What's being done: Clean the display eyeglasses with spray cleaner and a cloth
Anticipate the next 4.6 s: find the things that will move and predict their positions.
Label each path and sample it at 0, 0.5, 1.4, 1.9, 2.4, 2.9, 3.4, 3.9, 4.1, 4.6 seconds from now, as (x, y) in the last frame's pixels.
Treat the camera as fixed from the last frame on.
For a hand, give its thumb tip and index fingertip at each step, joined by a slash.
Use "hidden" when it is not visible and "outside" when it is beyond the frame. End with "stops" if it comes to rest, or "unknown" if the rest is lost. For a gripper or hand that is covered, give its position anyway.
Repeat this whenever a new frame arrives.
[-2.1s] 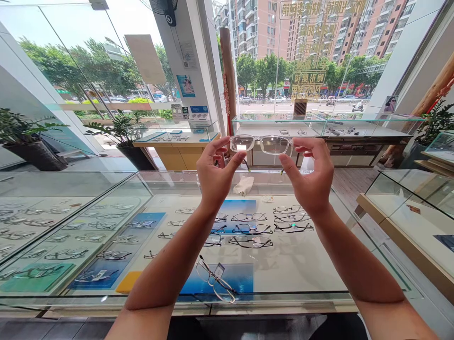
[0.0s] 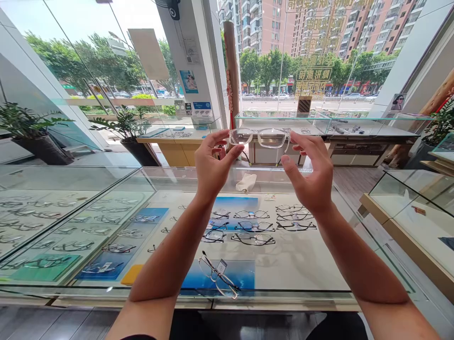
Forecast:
clear-framed eyeglasses: (257, 138) (257, 138) (253, 137) (255, 138) (257, 141) (257, 141) (260, 143) (265, 146) (265, 147) (261, 149)
left hand: (244, 145)/(230, 133) (243, 145)/(229, 132) (245, 145)/(222, 127) (246, 152)/(218, 131) (247, 154)/(219, 133) (247, 156)/(221, 131) (249, 159)/(222, 134) (255, 160)/(232, 134) stops
right hand: (285, 157)/(285, 134) (285, 158)/(284, 134) (285, 159)/(286, 132) (286, 156)/(289, 128) (289, 155)/(293, 130) (291, 156)/(294, 134) (299, 148)/(294, 136) (300, 144)/(296, 142) (298, 144)/(293, 144) (290, 150)/(286, 149)

